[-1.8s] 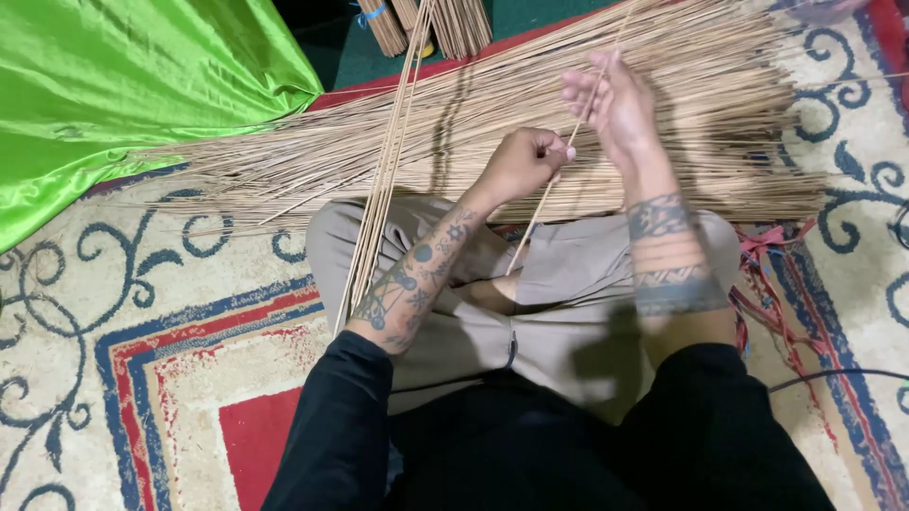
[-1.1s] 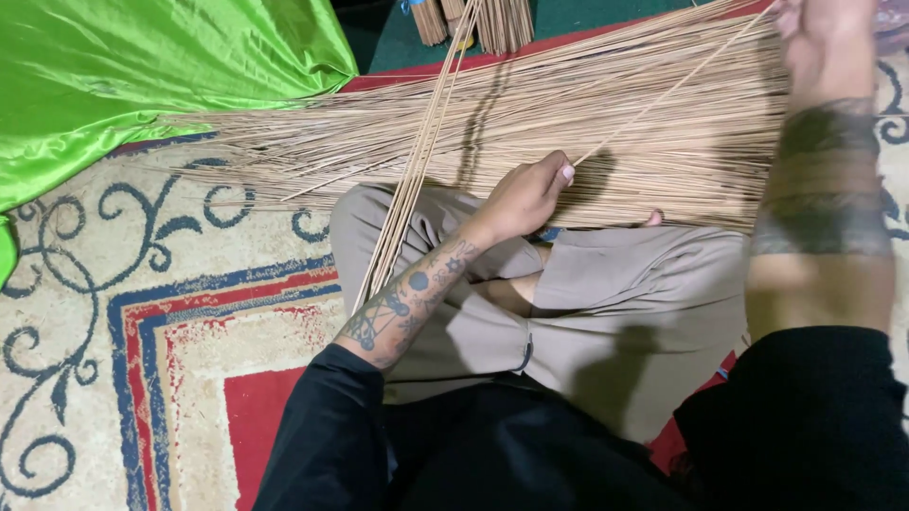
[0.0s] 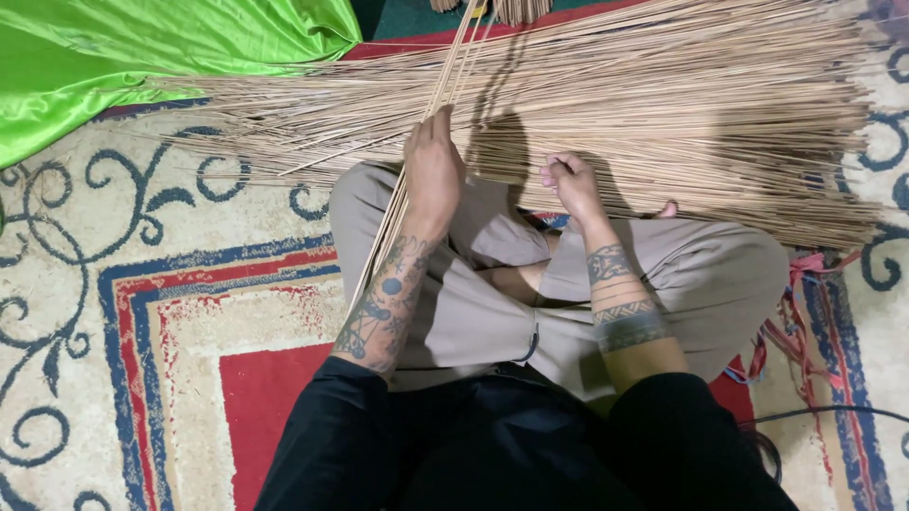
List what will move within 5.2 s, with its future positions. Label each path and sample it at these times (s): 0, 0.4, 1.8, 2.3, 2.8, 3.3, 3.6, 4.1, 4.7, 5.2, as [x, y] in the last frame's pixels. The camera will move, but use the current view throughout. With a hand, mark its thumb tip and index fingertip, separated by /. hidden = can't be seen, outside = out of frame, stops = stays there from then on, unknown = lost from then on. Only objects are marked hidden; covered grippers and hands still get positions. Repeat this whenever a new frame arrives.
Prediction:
left hand: [441, 148]/[450, 107] [428, 136]/[423, 107] [504, 178]/[510, 163] [511, 161]/[504, 151] [510, 165]/[518, 167] [523, 171]/[532, 189] [523, 186]/[529, 179] [525, 188]/[531, 184] [524, 184]/[528, 184] [523, 191]/[531, 188]
right hand: [552, 162]/[548, 158] [538, 187]/[535, 170] [645, 169]/[630, 170] [591, 166]/[578, 166] [569, 169]/[561, 171] [551, 175]/[539, 183] [557, 172]/[543, 179] [551, 173]/[538, 182] stops

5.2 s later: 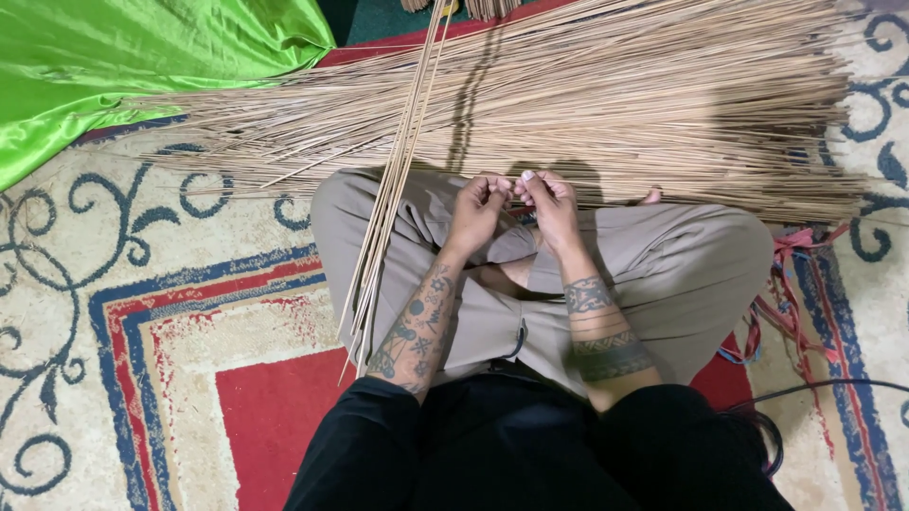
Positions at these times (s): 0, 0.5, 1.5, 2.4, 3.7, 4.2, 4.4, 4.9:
left hand: [501, 190]/[509, 187] [488, 176]/[501, 175] [501, 178]/[504, 185] [478, 165]/[495, 186] [498, 178]/[500, 178] [497, 174]/[499, 182] [475, 166]/[485, 186] [492, 180]/[497, 185]
right hand: [528, 173]/[520, 184] [539, 169]/[530, 181] [522, 178]/[513, 192] [513, 180]/[504, 197] [535, 171]/[520, 188] [528, 171]/[514, 189] [519, 179]/[508, 197] [527, 176]/[513, 192]

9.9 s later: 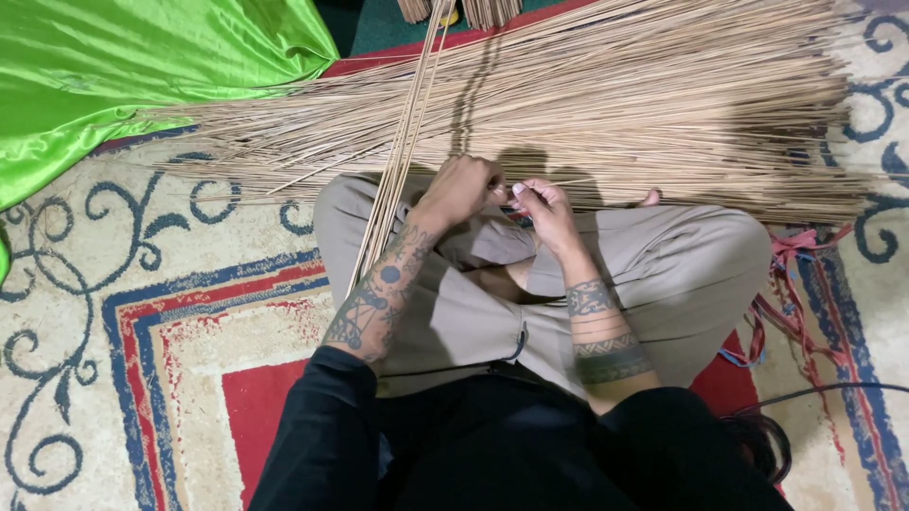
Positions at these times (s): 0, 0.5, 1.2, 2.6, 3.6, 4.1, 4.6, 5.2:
thin tan reed stick: [639, 182] [637, 175] [638, 179] [631, 173] [642, 174] [640, 185] [661, 187] [669, 188]
left hand: [499, 196]/[487, 196] [501, 195]/[500, 188] [501, 183]/[503, 188] [515, 190]/[513, 181] [482, 181]/[491, 171] [486, 181]/[497, 180] [497, 178]/[499, 169] [490, 173]/[493, 172]
right hand: [516, 186]/[512, 196] [525, 181]/[518, 191] [523, 179]/[516, 188] [539, 171]/[523, 183] [553, 165]/[538, 175] [518, 186]/[516, 184] [543, 186]/[541, 182] [537, 186]/[536, 183]

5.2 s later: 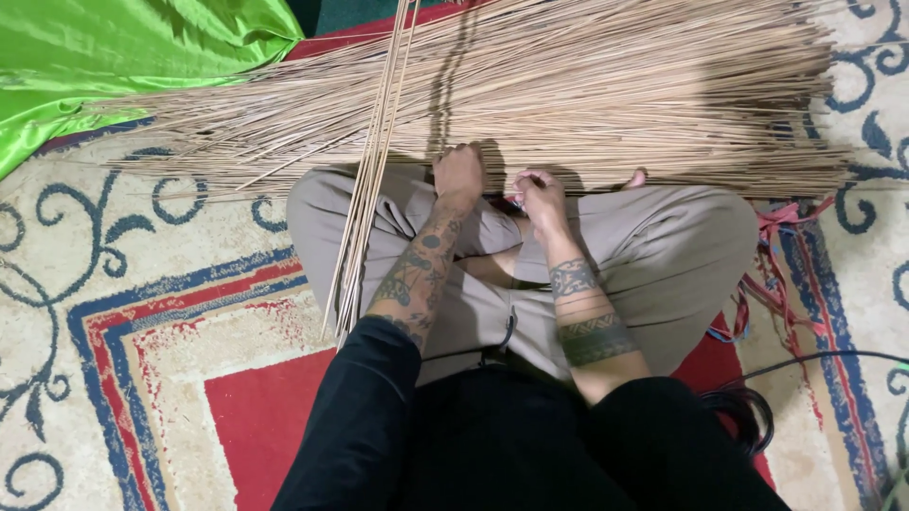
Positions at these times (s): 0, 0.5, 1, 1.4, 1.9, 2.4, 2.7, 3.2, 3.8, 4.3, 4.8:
thin tan reed stick: [653, 177] [651, 175] [651, 172] [648, 168] [639, 172] [625, 211] [635, 218] [618, 225] [645, 226] [641, 222] [626, 227]
left hand: [471, 166]/[475, 164] [473, 157]/[479, 162] [495, 160]/[491, 162] [494, 172]/[493, 168] [490, 194]/[483, 183] [466, 233]/[467, 228] [481, 241]/[473, 226] [504, 244]/[495, 235] [420, 209]/[452, 224] [483, 237]/[484, 226] [455, 234]/[459, 244]
right hand: [520, 178]/[518, 175] [510, 180]/[508, 170] [510, 174]/[508, 169] [518, 160]/[513, 167] [524, 172]/[516, 169] [556, 212]/[532, 208] [557, 215]/[542, 220] [529, 225]/[514, 234] [513, 223]/[500, 231] [533, 214]/[517, 222] [509, 224]/[496, 233]

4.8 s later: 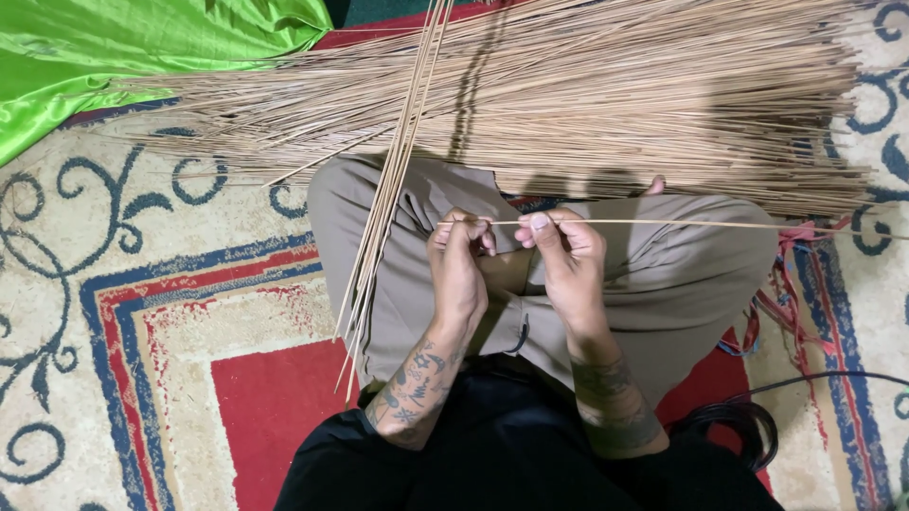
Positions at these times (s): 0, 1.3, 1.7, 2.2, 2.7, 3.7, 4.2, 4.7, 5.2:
thin tan reed stick: [653, 221] [654, 231] [641, 217] [616, 204] [600, 216] [596, 222] [593, 226] [572, 206] [575, 213]
left hand: [481, 222]/[483, 232] [483, 217]/[488, 223] [415, 203]/[440, 198] [408, 194]/[419, 197] [352, 196]/[389, 215] [514, 227]/[514, 220] [477, 207]/[493, 213] [501, 209]/[446, 154] [518, 222]/[522, 216]
right hand: [535, 214]/[520, 223] [522, 220]/[510, 225] [549, 207]/[533, 214] [602, 194]/[589, 196] [564, 207]/[546, 212] [550, 216]/[534, 214] [537, 216]/[520, 218] [574, 202]/[555, 198] [565, 206]/[546, 206]

